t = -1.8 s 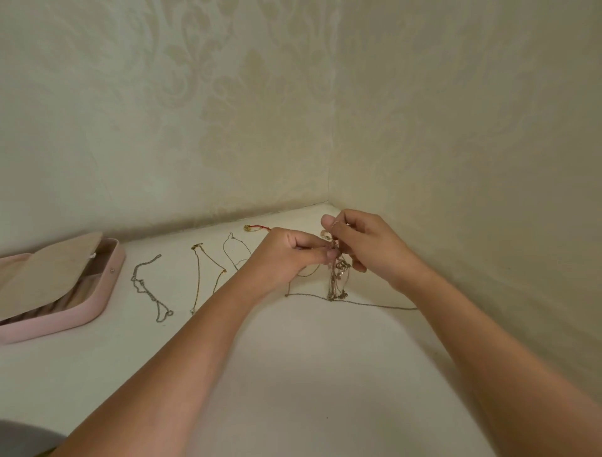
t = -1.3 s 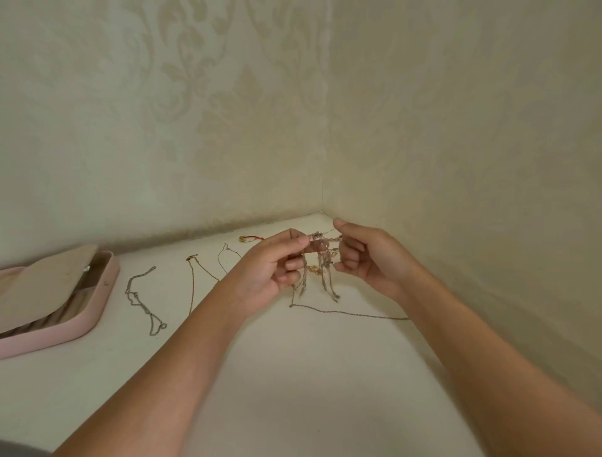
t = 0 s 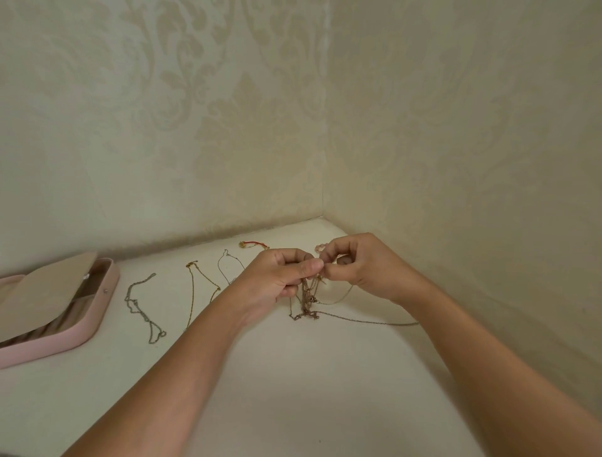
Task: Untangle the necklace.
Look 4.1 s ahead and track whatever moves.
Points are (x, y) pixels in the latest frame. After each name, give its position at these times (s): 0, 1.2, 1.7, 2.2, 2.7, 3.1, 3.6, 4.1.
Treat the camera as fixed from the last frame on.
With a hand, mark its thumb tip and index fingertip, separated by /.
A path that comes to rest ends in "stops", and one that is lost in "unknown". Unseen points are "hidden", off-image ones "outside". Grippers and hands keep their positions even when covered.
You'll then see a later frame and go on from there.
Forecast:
tangled bunch of necklace chains: (309, 294) (303, 286) (302, 286) (308, 285) (308, 282) (317, 273) (311, 274) (317, 263)
left hand: (323, 266)/(319, 272) (311, 255)/(310, 260) (316, 258)/(317, 256) (314, 258)/(317, 265) (316, 251)/(317, 255) (316, 266)/(313, 266) (308, 248)/(310, 270) (287, 244)/(300, 257)
right hand: (320, 270)/(322, 272) (316, 264)/(312, 265) (317, 252)/(324, 270) (314, 253)/(320, 259) (323, 256)/(314, 253) (321, 243)/(318, 250) (322, 240)/(329, 249) (362, 216)/(373, 232)

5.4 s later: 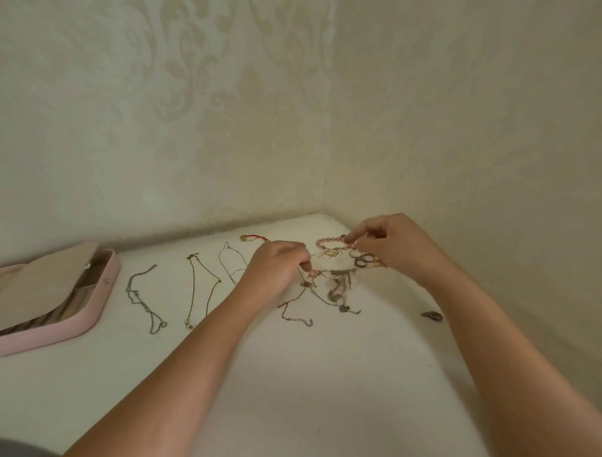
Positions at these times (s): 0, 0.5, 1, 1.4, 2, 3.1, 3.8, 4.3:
tangled bunch of necklace chains: (334, 283) (329, 282) (343, 298) (331, 290) (324, 285) (325, 268) (324, 274) (321, 276)
left hand: (309, 253)/(312, 270) (309, 239)/(301, 254) (340, 293)/(340, 292) (336, 292)/(335, 280) (329, 264)/(326, 279) (311, 248)/(300, 251) (326, 248)/(328, 251) (326, 246)/(323, 249)
right hand: (358, 242)/(351, 251) (379, 198)/(382, 228) (374, 224)/(357, 221) (367, 227)/(348, 223) (327, 251)/(327, 245) (338, 244)/(346, 246) (325, 247)/(325, 249) (315, 246)/(325, 247)

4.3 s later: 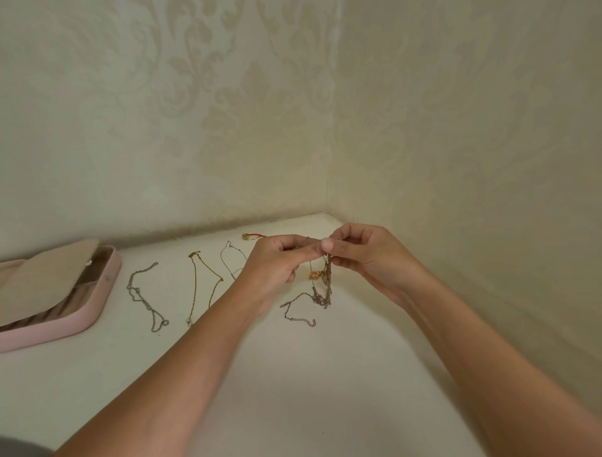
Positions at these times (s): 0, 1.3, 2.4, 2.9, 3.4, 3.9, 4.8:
tangled bunch of necklace chains: (325, 276) (335, 277) (348, 249) (338, 295) (334, 287) (328, 291) (320, 285)
left hand: (331, 246)/(327, 249) (336, 254)/(334, 256) (327, 237)/(339, 244) (309, 261)/(303, 266) (323, 243)/(309, 259) (342, 272)/(325, 263) (322, 256)/(309, 247)
right hand: (320, 245)/(330, 247) (323, 236)/(323, 254) (359, 209)/(358, 229) (329, 237)/(318, 253) (342, 241)/(337, 239) (361, 206)/(373, 234) (326, 251)/(327, 250)

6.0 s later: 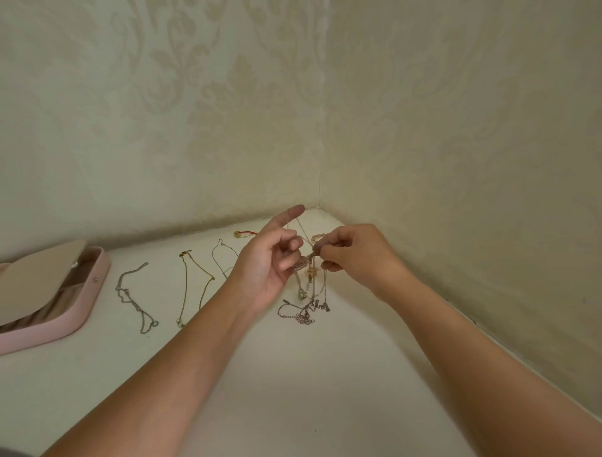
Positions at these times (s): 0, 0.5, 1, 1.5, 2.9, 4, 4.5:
tangled bunch of necklace chains: (309, 280) (307, 272) (305, 267) (302, 261) (293, 256) (291, 253) (305, 272)
left hand: (297, 235)/(309, 209) (308, 237)/(308, 193) (314, 238)/(292, 187) (308, 234)/(295, 189) (297, 228)/(301, 197) (279, 228)/(294, 183) (292, 239)/(317, 197)
right hand: (321, 251)/(316, 252) (319, 239)/(316, 242) (314, 218)/(322, 238) (309, 243)/(311, 248) (329, 217)/(323, 232) (322, 273)/(311, 267) (304, 256)/(303, 249)

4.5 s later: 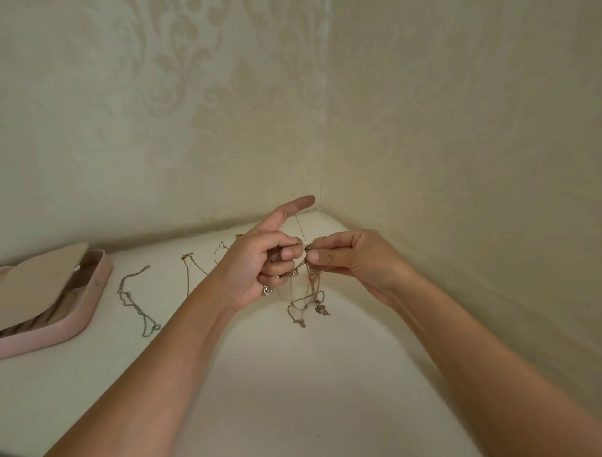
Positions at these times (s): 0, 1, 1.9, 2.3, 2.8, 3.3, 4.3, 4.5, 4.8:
left hand: (294, 242)/(319, 200) (315, 253)/(309, 198) (310, 249)/(301, 201) (317, 262)/(308, 204) (306, 248)/(302, 203) (314, 239)/(311, 204) (306, 250)/(282, 198) (311, 248)/(277, 192) (321, 260)/(278, 183)
right hand: (306, 259)/(305, 252) (311, 257)/(316, 255) (312, 258)/(316, 258) (312, 256)/(320, 263) (311, 248)/(312, 258) (319, 233)/(319, 244) (324, 229)/(307, 232) (339, 228)/(336, 236) (317, 246)/(316, 253)

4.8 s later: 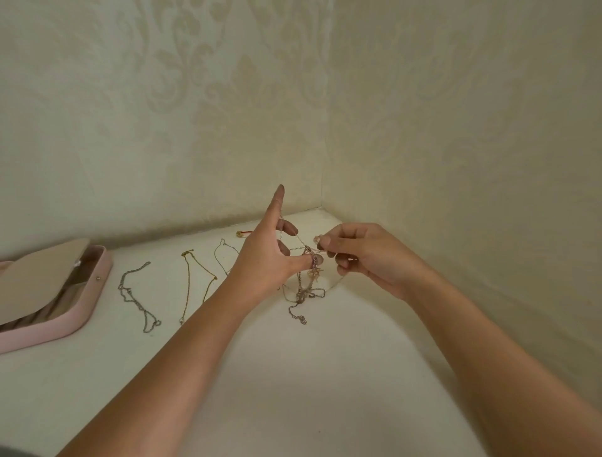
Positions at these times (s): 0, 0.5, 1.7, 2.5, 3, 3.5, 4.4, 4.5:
tangled bunch of necklace chains: (308, 275) (315, 276) (301, 256) (284, 262) (288, 276) (294, 272) (291, 260) (288, 258)
left hand: (322, 257)/(280, 180) (323, 262)/(293, 183) (298, 228)/(282, 189) (265, 235)/(285, 191) (279, 240)/(307, 194) (290, 234)/(310, 192) (291, 224)/(294, 189) (281, 223)/(288, 186)
right hand: (319, 243)/(318, 250) (315, 253)/(317, 255) (344, 207)/(345, 215) (361, 242)/(357, 253) (302, 254)/(294, 252) (316, 238)/(314, 243) (340, 214)/(351, 227) (343, 209)/(352, 226)

